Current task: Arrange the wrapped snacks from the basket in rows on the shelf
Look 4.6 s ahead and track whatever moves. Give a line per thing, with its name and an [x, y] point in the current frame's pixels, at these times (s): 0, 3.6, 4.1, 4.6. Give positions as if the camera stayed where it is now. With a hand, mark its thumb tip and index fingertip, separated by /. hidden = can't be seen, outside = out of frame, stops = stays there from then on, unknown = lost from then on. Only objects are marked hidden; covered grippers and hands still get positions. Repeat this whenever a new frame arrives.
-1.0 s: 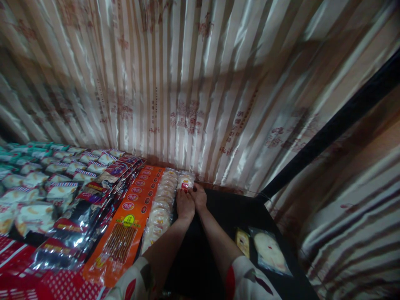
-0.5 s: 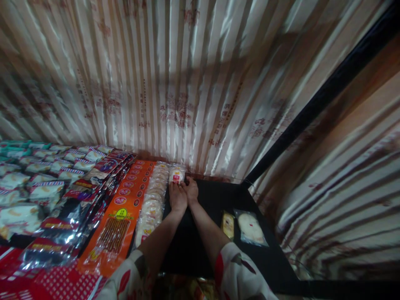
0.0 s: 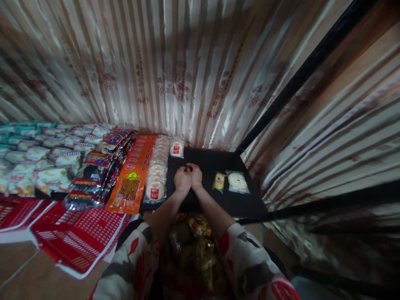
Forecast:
round rice cracker packet with red label: hidden [198, 240] [197, 235] [188, 217]
left hand: [186, 171]/[186, 169] [191, 252]/[195, 243] [189, 236]/[190, 227] [180, 218]/[178, 212]

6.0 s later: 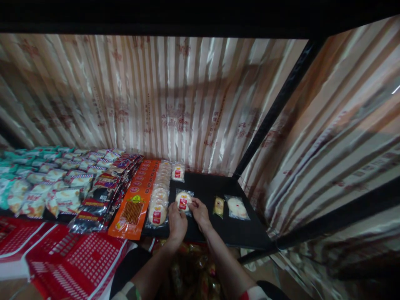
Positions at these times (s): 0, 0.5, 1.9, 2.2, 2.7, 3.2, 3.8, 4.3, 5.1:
round rice cracker packet with red label: [184, 202] [182, 191] [178, 175] stops
left hand: [180, 213]/[179, 202] [180, 204]/[179, 194] [179, 185]/[178, 180] [179, 184]/[178, 181] [181, 185]/[181, 182] [185, 202]/[187, 200] [186, 249]/[192, 245] [175, 285]/[178, 268] [164, 281]/[166, 270]
right hand: [188, 203]/[189, 199] [186, 192]/[186, 189] [183, 178]/[182, 176] [183, 179]/[183, 177] [183, 183]/[185, 181] [185, 203]/[183, 199] [191, 246]/[184, 237] [180, 281]/[172, 273] [173, 280]/[168, 283]

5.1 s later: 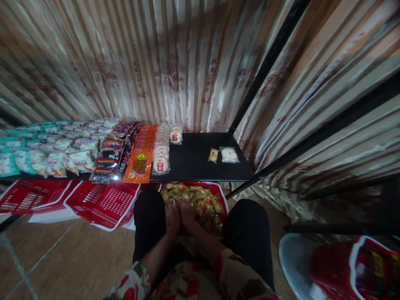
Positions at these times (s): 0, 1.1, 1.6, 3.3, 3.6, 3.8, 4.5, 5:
round rice cracker packet with red label: hidden [190, 193] [195, 192] [189, 179] [186, 176] [186, 175] [187, 159] [183, 150]
left hand: [173, 206]/[174, 201] [186, 208]/[185, 196] [189, 201]/[190, 194] [187, 182]/[184, 181] [184, 177]/[181, 176] [184, 175]/[183, 172] [181, 162]/[182, 157] [183, 159]/[179, 151]

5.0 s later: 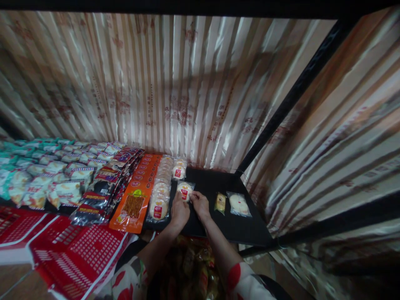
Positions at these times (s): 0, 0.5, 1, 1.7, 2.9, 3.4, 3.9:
round rice cracker packet with red label: [185, 192] [181, 182] [180, 177] stops
left hand: [184, 203]/[180, 192] [181, 194]/[178, 184] [181, 189]/[179, 181] [180, 188]/[179, 179] [192, 234]/[200, 228] [183, 254]/[185, 241] [182, 249]/[181, 242]
right hand: [190, 194]/[189, 194] [186, 185]/[186, 184] [186, 180]/[185, 180] [185, 178]/[184, 177] [201, 225]/[194, 220] [211, 257]/[207, 250] [203, 257]/[203, 251]

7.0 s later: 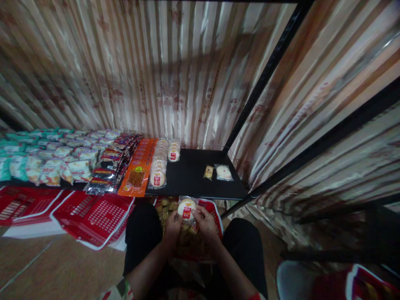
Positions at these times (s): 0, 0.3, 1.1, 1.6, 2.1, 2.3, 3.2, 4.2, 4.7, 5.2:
round rice cracker packet with red label: [187, 209] [185, 203] [182, 185] [180, 177] [179, 170] [178, 168] [176, 160] stops
left hand: [182, 215]/[184, 213] [177, 209]/[179, 205] [173, 192]/[175, 186] [176, 186]/[175, 178] [176, 182]/[174, 174] [177, 181]/[175, 172] [178, 172]/[175, 164] [177, 171]/[175, 163] [183, 190]/[189, 189] [189, 223]/[183, 213]
right hand: [193, 209]/[191, 208] [191, 202]/[190, 200] [188, 186]/[188, 183] [186, 178]/[186, 175] [184, 171]/[183, 170] [183, 169]/[183, 167] [181, 161]/[180, 160] [180, 161]/[181, 158] [192, 180]/[189, 178] [209, 223]/[209, 217]

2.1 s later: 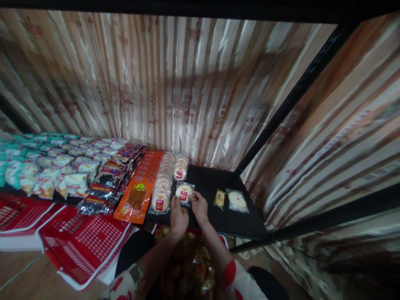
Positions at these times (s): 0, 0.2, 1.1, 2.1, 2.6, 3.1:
round rice cracker packet with red label: [184, 193] [183, 190] [181, 180] stops
left hand: [181, 209]/[179, 197] [182, 207]/[180, 195] [183, 195]/[181, 184] [182, 194]/[180, 183] [188, 221]/[196, 220] [192, 266]/[186, 248]
right hand: [190, 195]/[190, 193] [189, 192]/[189, 190] [187, 182]/[186, 180] [186, 181]/[187, 178] [200, 209]/[196, 205] [217, 267]/[217, 257]

